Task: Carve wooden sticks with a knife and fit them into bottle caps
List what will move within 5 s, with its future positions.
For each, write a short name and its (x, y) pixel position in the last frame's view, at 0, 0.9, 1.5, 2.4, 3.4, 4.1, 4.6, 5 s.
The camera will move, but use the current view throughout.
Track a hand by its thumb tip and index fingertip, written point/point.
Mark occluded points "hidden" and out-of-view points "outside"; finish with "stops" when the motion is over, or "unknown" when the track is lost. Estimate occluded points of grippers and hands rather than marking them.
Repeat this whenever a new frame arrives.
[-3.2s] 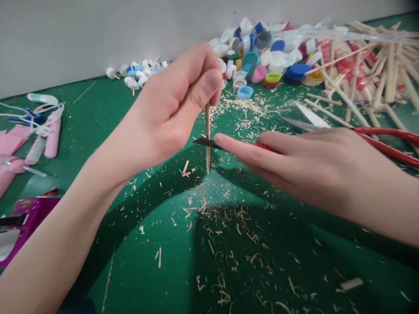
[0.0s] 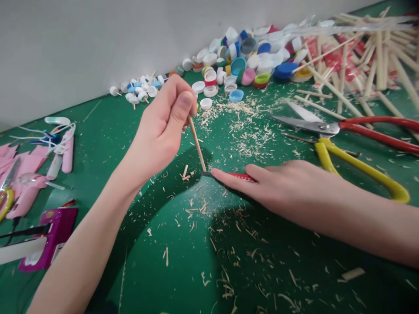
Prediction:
red craft knife: (240, 176) (240, 172) (244, 160) (240, 175) (241, 171) (245, 167) stops
left hand: (193, 91)/(193, 117) (195, 91)/(200, 116) (198, 91)/(198, 114) (190, 94)/(197, 111) (195, 93)/(196, 114) (211, 107)/(199, 116) (194, 92)/(195, 115) (197, 93)/(194, 115)
right hand: (270, 177)/(215, 167) (266, 170)/(212, 161) (272, 167)/(214, 159) (274, 174)/(215, 164) (270, 175)/(213, 163) (275, 168)/(214, 159) (270, 171)/(214, 162) (270, 168)/(216, 160)

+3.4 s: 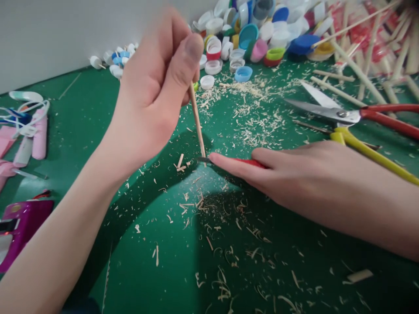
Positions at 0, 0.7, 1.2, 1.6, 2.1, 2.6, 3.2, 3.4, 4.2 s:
thin wooden stick: (196, 112) (197, 112) (195, 111) (196, 111) (200, 113) (199, 112) (205, 114) (204, 113) (208, 114)
red craft knife: (247, 162) (253, 158) (248, 159) (251, 157) (241, 157) (247, 150) (248, 151) (245, 152) (245, 160)
right hand: (281, 168)/(215, 151) (288, 159)/(217, 147) (280, 163)/(216, 151) (282, 160)/(218, 149) (240, 160)/(250, 156) (228, 152)/(257, 161) (231, 152)/(262, 164) (230, 152)/(260, 165) (233, 162)/(261, 176)

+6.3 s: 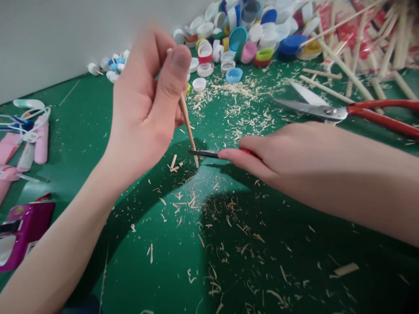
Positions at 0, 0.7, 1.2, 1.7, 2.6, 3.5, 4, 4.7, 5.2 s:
thin wooden stick: (186, 118) (186, 119) (184, 121) (185, 120) (181, 119) (177, 122) (182, 123) (181, 121) (183, 118)
red craft knife: (240, 152) (237, 157) (239, 158) (240, 165) (238, 162) (237, 165) (234, 164) (241, 157) (242, 150)
left hand: (195, 49)/(184, 92) (182, 47)/(186, 92) (176, 50)/(186, 94) (182, 48)/(194, 91) (181, 56)/(187, 94) (163, 55)/(182, 94) unknown
right hand: (226, 160)/(242, 163) (217, 160)/(248, 171) (218, 164)/(249, 170) (223, 168)/(256, 177) (222, 167)/(248, 166) (241, 166)/(234, 160) (230, 168)/(243, 170) (219, 159)/(254, 167) (222, 156)/(255, 162)

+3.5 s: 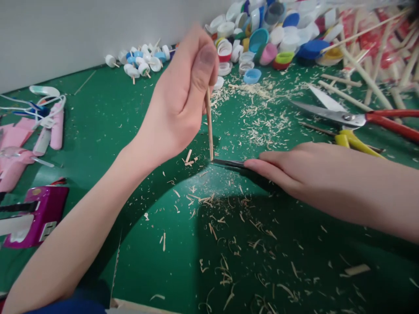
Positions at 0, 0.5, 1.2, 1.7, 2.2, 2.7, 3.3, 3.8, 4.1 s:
thin wooden stick: (209, 113) (217, 114) (213, 113) (215, 110) (220, 111) (227, 113) (224, 112) (226, 114) (241, 121)
red craft knife: (253, 164) (250, 162) (260, 155) (261, 149) (252, 147) (261, 154) (260, 158) (255, 162) (239, 166)
right hand: (260, 164)/(248, 159) (248, 165)/(257, 169) (238, 156)/(270, 167) (243, 152)/(272, 161) (233, 150)/(264, 159) (245, 152)/(267, 164) (243, 158)/(266, 167) (240, 163)/(263, 168) (231, 164)/(260, 173)

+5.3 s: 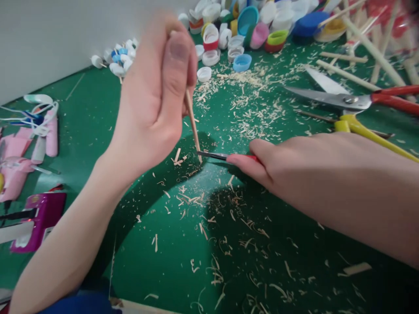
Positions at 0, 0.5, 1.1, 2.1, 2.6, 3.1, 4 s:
thin wooden stick: (191, 108) (187, 110) (192, 122) (190, 115) (191, 112) (193, 114) (189, 115)
red craft knife: hidden (245, 162) (238, 151) (246, 165) (243, 156) (242, 158) (246, 164)

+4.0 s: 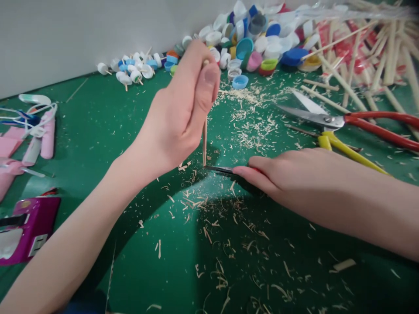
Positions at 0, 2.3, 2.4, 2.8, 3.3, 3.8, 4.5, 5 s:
red craft knife: (246, 172) (249, 157) (253, 158) (248, 162) (245, 161) (242, 159) (246, 168) (247, 172)
left hand: (209, 68)/(216, 102) (203, 64)/(212, 96) (193, 64)/(213, 97) (209, 61)/(218, 96) (209, 67)/(214, 97) (177, 66)/(217, 91) (219, 67)/(221, 100) (203, 68)/(206, 99)
right hand: (246, 169)/(244, 168) (236, 164)/(259, 165) (237, 165)/(257, 164) (237, 167)/(254, 169) unknown

